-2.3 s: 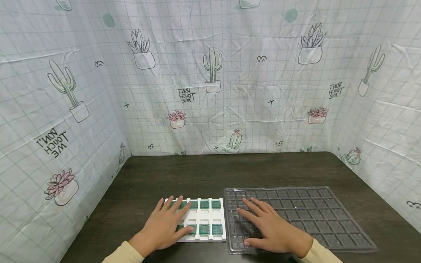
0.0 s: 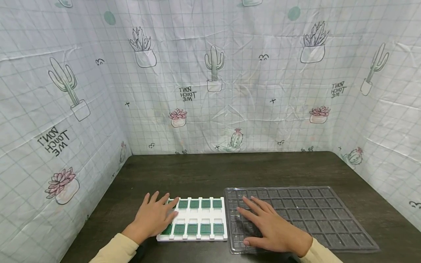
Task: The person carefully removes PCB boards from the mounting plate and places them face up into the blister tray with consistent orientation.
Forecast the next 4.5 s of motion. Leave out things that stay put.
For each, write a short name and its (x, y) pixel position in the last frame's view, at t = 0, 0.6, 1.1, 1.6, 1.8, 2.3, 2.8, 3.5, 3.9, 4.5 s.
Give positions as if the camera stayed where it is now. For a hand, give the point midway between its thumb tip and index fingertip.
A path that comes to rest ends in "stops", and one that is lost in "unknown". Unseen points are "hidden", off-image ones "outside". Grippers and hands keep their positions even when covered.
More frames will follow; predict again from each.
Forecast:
right hand: (243, 223) (243, 222) (240, 217) (235, 213) (233, 211) (229, 209) (224, 208) (219, 205) stops

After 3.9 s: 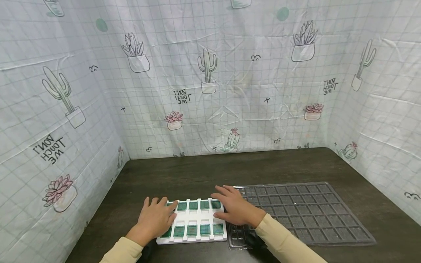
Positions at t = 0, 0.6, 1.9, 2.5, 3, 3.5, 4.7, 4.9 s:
small green PCB board: (216, 205) (216, 205) (217, 204) (218, 202) (220, 200) (222, 198) (228, 197) (230, 197)
right hand: (216, 205) (217, 204) (216, 206) (217, 204) (219, 202) (221, 201) (228, 200) (229, 200)

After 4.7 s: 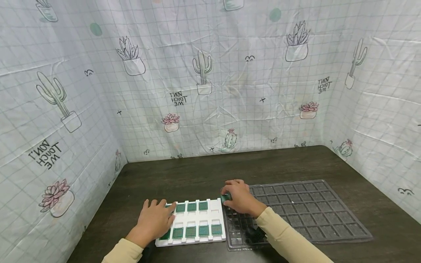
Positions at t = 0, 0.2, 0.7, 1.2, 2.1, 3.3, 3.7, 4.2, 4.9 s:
small green PCB board: (226, 197) (227, 197) (230, 197) (234, 198) (240, 198) (241, 200) stops
right hand: (226, 200) (227, 200) (229, 200) (233, 200) (239, 200) (241, 203) stops

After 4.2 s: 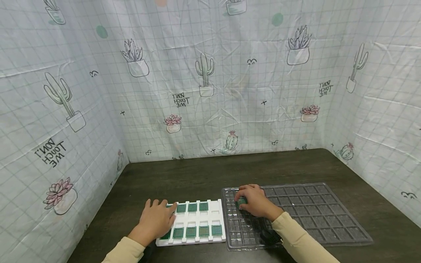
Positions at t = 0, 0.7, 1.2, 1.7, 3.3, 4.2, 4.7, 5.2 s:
right hand: (241, 206) (239, 206) (233, 210) (225, 217) (217, 231) stops

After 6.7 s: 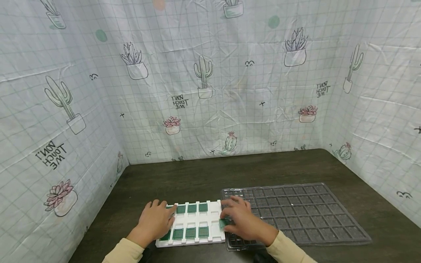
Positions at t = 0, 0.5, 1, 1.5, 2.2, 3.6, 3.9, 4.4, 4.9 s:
small green PCB board: (224, 223) (234, 215) (249, 207) (253, 203) stops
right hand: (225, 226) (235, 218) (250, 210) (255, 205) (253, 204) (251, 205) (249, 205) (245, 205) (239, 205)

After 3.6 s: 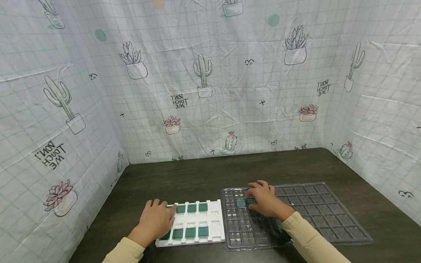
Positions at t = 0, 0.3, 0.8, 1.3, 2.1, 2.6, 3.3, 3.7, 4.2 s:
right hand: (251, 205) (249, 205) (245, 204) (239, 204) (227, 205) (218, 207) (207, 208) (204, 209) (203, 209)

